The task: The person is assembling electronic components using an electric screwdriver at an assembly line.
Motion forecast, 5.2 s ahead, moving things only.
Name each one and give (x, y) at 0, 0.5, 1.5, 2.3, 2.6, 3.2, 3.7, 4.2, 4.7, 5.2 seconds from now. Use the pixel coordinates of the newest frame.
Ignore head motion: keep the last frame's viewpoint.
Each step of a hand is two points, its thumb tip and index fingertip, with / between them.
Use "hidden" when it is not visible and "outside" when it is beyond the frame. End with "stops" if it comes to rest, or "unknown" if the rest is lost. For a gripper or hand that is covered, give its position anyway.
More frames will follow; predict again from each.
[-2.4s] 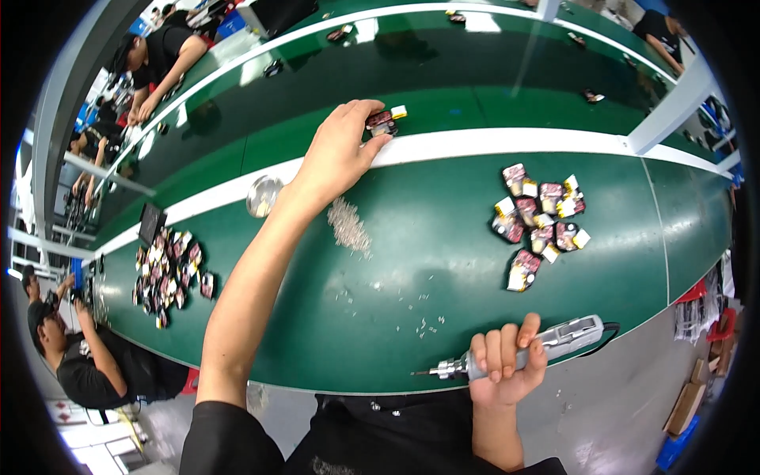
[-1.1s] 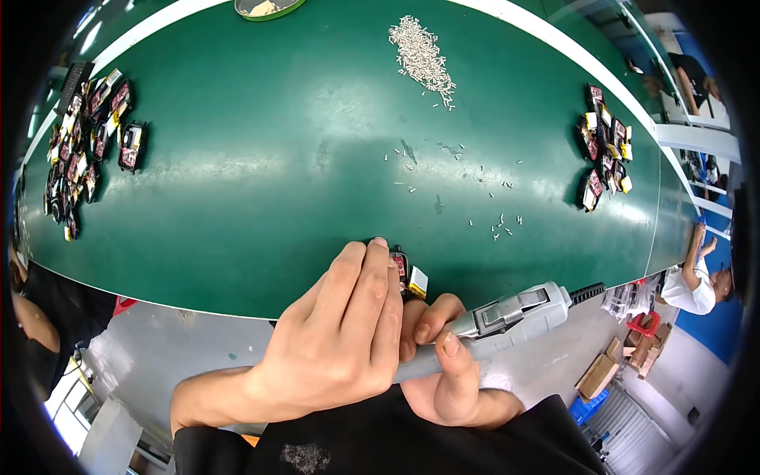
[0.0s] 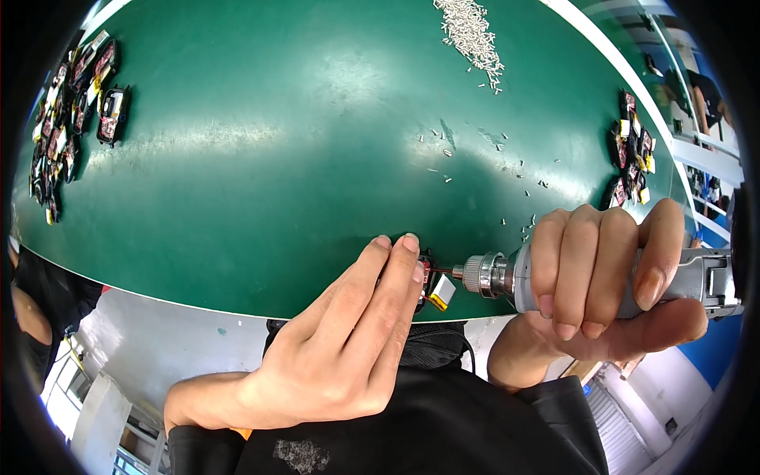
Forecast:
grey electric screwdriver: (612, 280) (620, 321) (587, 290) (600, 296) (622, 313) (630, 328) (640, 314) (636, 278) (609, 288) (609, 286)
black electronic module with red circuit board: hidden hidden hidden hidden hidden hidden hidden hidden (645, 18) (641, 45)
small silver screw: hidden hidden hidden hidden hidden (466, 333) (499, 322) (521, 303) (532, 303) (541, 306)
left hand: (382, 291)/(400, 266) (386, 292)/(406, 270) (198, 142)/(200, 80) (384, 155)/(408, 144) (424, 267)/(416, 275) (452, 330)/(460, 331) (461, 303)/(466, 306) (512, 305)/(531, 279) (602, 19)/outside outside
right hand: (702, 340)/(649, 291) (649, 377)/(619, 320) (612, 290)/(588, 287) (611, 300)/(590, 296) (659, 307)/(641, 306) (700, 326)/(685, 324) (688, 309)/(666, 310) (656, 268)/(642, 274) (619, 283)/(604, 285) (618, 281)/(603, 283)

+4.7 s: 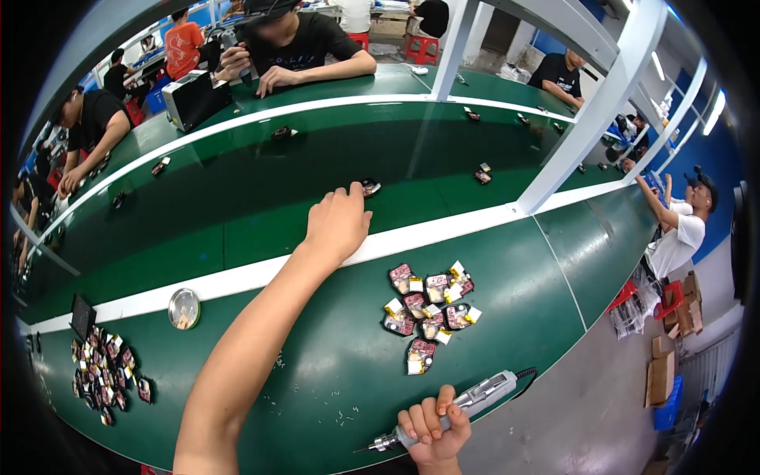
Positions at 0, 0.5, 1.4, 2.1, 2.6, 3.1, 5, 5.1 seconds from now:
grey electric screwdriver: (449, 412) (445, 412) (398, 445) (348, 470) (370, 465) (336, 440) (379, 437) (380, 438)
black electronic module with red circuit board: (368, 188) (336, 263) (272, 438) (287, 443) (296, 449) (295, 448) (125, 334) (125, 334)
small silver screw: (356, 451) (355, 452) outside hidden hidden hidden hidden hidden
left hand: (364, 213)/(353, 195) (352, 197)/(354, 178) (283, 448)/(282, 432) (301, 461)/(299, 443) (305, 471)/(301, 451) (301, 463)/(300, 447) (258, 401)/(258, 389) (259, 399)/(262, 388)
right hand: (457, 404)/(443, 412) (451, 404)/(438, 413) (415, 430)/(407, 437) (325, 472)/(328, 471) (394, 472)/(373, 463) (355, 437)/(336, 438) (381, 440)/(375, 439) (381, 440)/(376, 440)

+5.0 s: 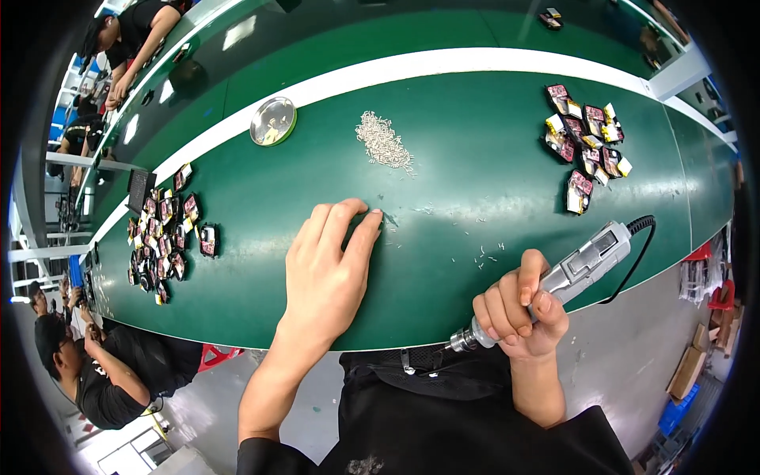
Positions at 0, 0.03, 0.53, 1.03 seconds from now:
grey electric screwdriver: (541, 293) (542, 294) (550, 293) (564, 316)
left hand: (364, 239)/(371, 217) (366, 235)/(376, 216) (360, 248)/(362, 249) (409, 330)/(419, 335)
right hand: (545, 296)/(532, 296) (546, 298)/(534, 297) (547, 305)/(533, 303) (644, 296)/(617, 294)

